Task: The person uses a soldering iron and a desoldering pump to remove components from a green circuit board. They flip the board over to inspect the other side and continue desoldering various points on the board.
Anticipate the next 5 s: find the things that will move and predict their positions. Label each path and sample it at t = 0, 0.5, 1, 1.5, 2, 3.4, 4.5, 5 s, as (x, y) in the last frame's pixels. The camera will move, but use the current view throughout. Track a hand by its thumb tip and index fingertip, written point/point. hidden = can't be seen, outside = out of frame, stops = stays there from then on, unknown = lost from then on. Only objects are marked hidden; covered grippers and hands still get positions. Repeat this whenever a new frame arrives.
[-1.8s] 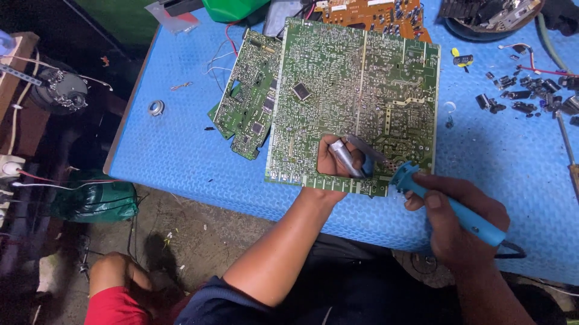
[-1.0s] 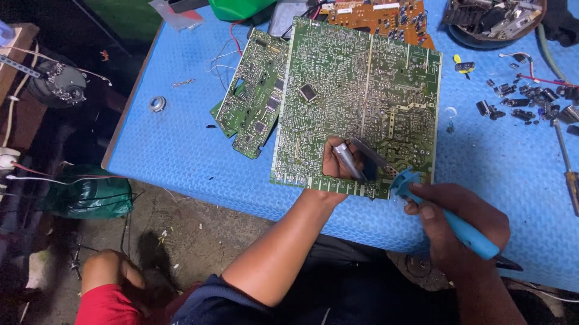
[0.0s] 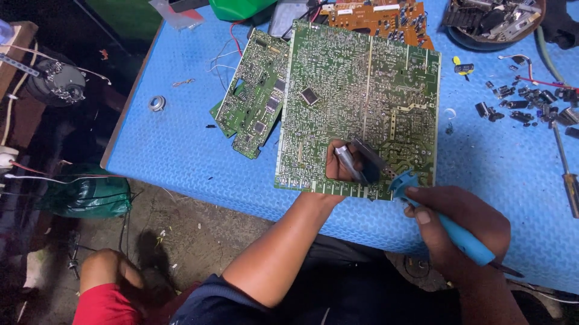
large green circuit board: (359, 111) (361, 111) (359, 108) (365, 117) (375, 116) (394, 111) stops
blue soldering iron: (420, 198) (420, 197) (443, 186) (413, 164) (426, 165) (443, 170) (453, 161) (451, 160)
silver desoldering pump: (350, 164) (351, 164) (349, 163) (356, 167) (362, 173) (363, 189) (381, 181) hidden
left hand: (337, 139)/(342, 147) (345, 139)/(349, 148) (343, 136)/(354, 145) (372, 145)/(360, 157) (366, 137)/(363, 138) (374, 137)/(382, 136) (390, 131)/(385, 130) (391, 131)/(387, 132)
right hand: (421, 206)/(413, 193) (421, 206)/(411, 193) (448, 200)/(448, 182) (372, 200)/(409, 169) (380, 196)/(420, 167) (397, 202)/(445, 169) (398, 199)/(460, 162) (396, 196)/(455, 162)

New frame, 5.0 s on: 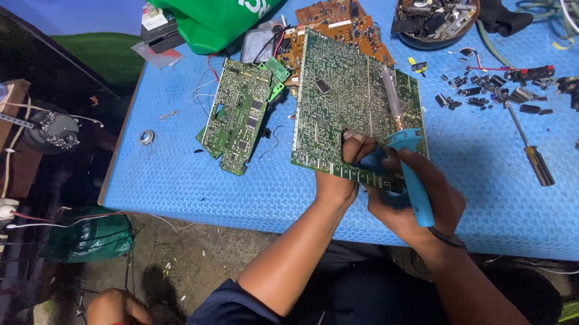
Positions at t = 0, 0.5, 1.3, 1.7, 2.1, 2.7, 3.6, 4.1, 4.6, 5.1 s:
blue soldering iron: (407, 150) (402, 152) (427, 187) (423, 191) (419, 190) stops
left hand: (360, 133)/(358, 134) (358, 133)/(357, 134) (350, 141)/(352, 141) (350, 142)/(351, 139) (351, 143)/(350, 139) (350, 143)/(351, 138) (350, 141)/(349, 137) (354, 142)/(347, 146) (355, 140)/(353, 136) (354, 140)/(352, 136)
right hand: (367, 190)/(410, 150) (365, 188)/(404, 150) (430, 192)/(426, 172) (425, 193)/(421, 174) (421, 193)/(417, 174) stops

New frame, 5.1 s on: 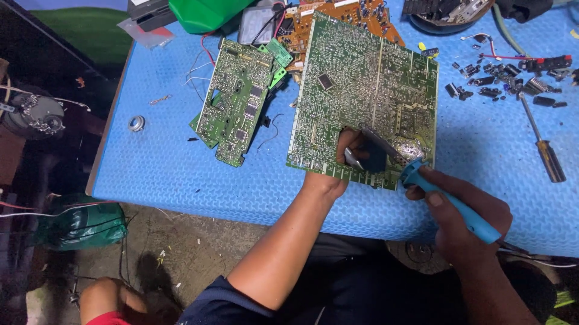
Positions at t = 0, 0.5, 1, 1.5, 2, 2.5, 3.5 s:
large green circuit board: (365, 103) (365, 104) (367, 102) (369, 104) stops
blue soldering iron: (427, 184) (448, 180) (448, 177) (417, 151) (426, 155) (425, 156) (421, 154)
silver desoldering pump: (354, 161) (351, 162) (352, 159) (347, 165) (349, 175) (350, 181) (333, 184)
left hand: (357, 130)/(356, 126) (359, 134)/(355, 125) (357, 133)/(354, 129) (332, 126)/(349, 129) (279, 109)/(349, 117) (290, 106)/(353, 121) (295, 108)/(338, 105)
right hand: (432, 192)/(425, 169) (455, 186)/(449, 164) (459, 183)/(446, 166) (375, 194)/(402, 162) (382, 193)/(410, 156) (380, 197)/(413, 159) (376, 194)/(410, 158)

